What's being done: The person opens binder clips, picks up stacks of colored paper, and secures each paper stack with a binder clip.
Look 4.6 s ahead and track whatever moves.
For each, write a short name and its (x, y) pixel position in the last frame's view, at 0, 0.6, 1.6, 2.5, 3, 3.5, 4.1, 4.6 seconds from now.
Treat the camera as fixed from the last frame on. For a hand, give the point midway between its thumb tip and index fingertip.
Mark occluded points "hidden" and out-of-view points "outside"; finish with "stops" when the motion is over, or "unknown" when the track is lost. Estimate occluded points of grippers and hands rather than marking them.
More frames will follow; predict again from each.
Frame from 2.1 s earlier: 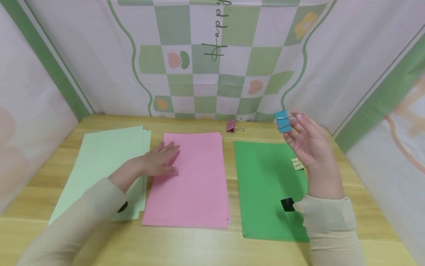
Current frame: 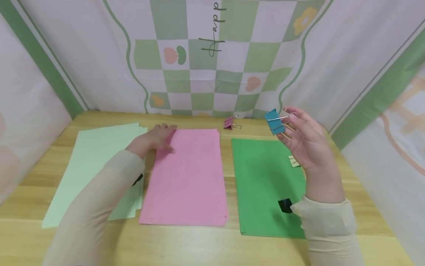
pink paper stack: (187, 174) (188, 176) (189, 179) (191, 182) (191, 178) (192, 174) (196, 169) (197, 162)
left hand: (185, 138) (184, 141) (170, 138) (175, 144) (173, 138) (171, 133) (173, 125) (170, 120)
right hand: (295, 113) (296, 112) (295, 113) (295, 113) (298, 114) (295, 115) (291, 117) (287, 118)

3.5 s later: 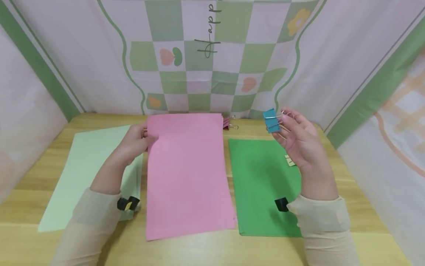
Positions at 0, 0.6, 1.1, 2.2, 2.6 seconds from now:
blue binder clip: (272, 121) (267, 122) (263, 123) (267, 122) (268, 122)
pink paper stack: (189, 174) (192, 170) (193, 162) (202, 150) (204, 146)
left hand: (167, 134) (170, 126) (166, 121) (174, 110) (175, 109)
right hand: (290, 114) (286, 117) (282, 118) (285, 116) (287, 119)

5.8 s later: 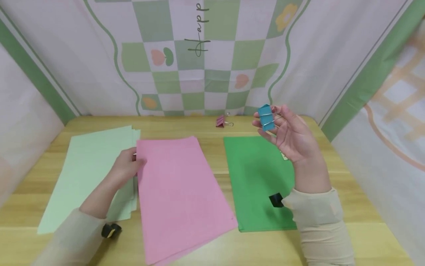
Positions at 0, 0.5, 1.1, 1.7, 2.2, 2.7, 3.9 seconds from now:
pink paper stack: (181, 194) (188, 197) (189, 198) (190, 197) (197, 200) (203, 201) (200, 166)
left hand: (154, 155) (164, 161) (167, 161) (166, 151) (177, 164) (183, 167) (184, 141)

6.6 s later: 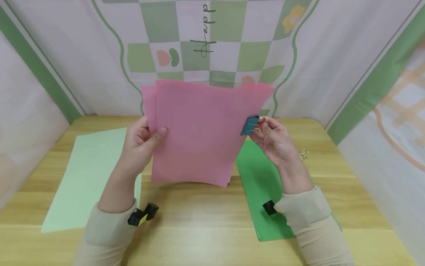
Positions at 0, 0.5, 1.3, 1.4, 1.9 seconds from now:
blue binder clip: hidden (248, 126) (246, 128) (244, 128) (234, 135)
pink paper stack: hidden (200, 136) (201, 138) (198, 142) (198, 160)

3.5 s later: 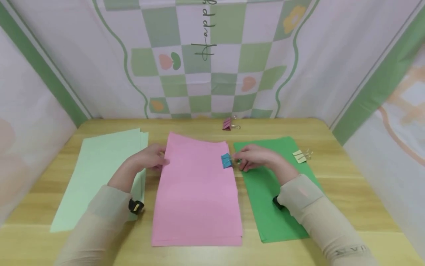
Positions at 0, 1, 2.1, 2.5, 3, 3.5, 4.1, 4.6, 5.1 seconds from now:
blue binder clip: (226, 160) (227, 160) (228, 148) (225, 155) stops
pink paper stack: (197, 189) (197, 190) (198, 175) (199, 184) stops
left hand: (179, 161) (175, 156) (171, 147) (178, 166) (181, 172) (168, 160) (146, 157) (132, 155) (130, 155)
right hand: (243, 159) (243, 155) (242, 145) (239, 153) (239, 155) (248, 146) (256, 122) (254, 117) (244, 116)

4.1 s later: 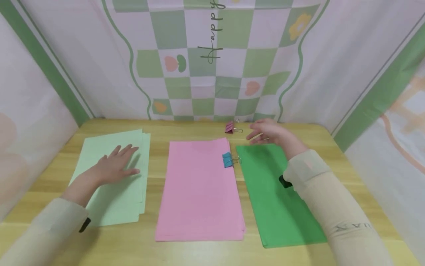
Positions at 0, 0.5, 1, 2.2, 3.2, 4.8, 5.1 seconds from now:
pink binder clip: (230, 128) (230, 128) (230, 128) (239, 130) (246, 126) (269, 129) (272, 129)
left hand: (148, 158) (134, 156) (132, 155) (133, 158) (135, 157) (110, 156) (108, 160)
right hand: (259, 126) (257, 121) (247, 119) (251, 125) (259, 120) (287, 126) (289, 124)

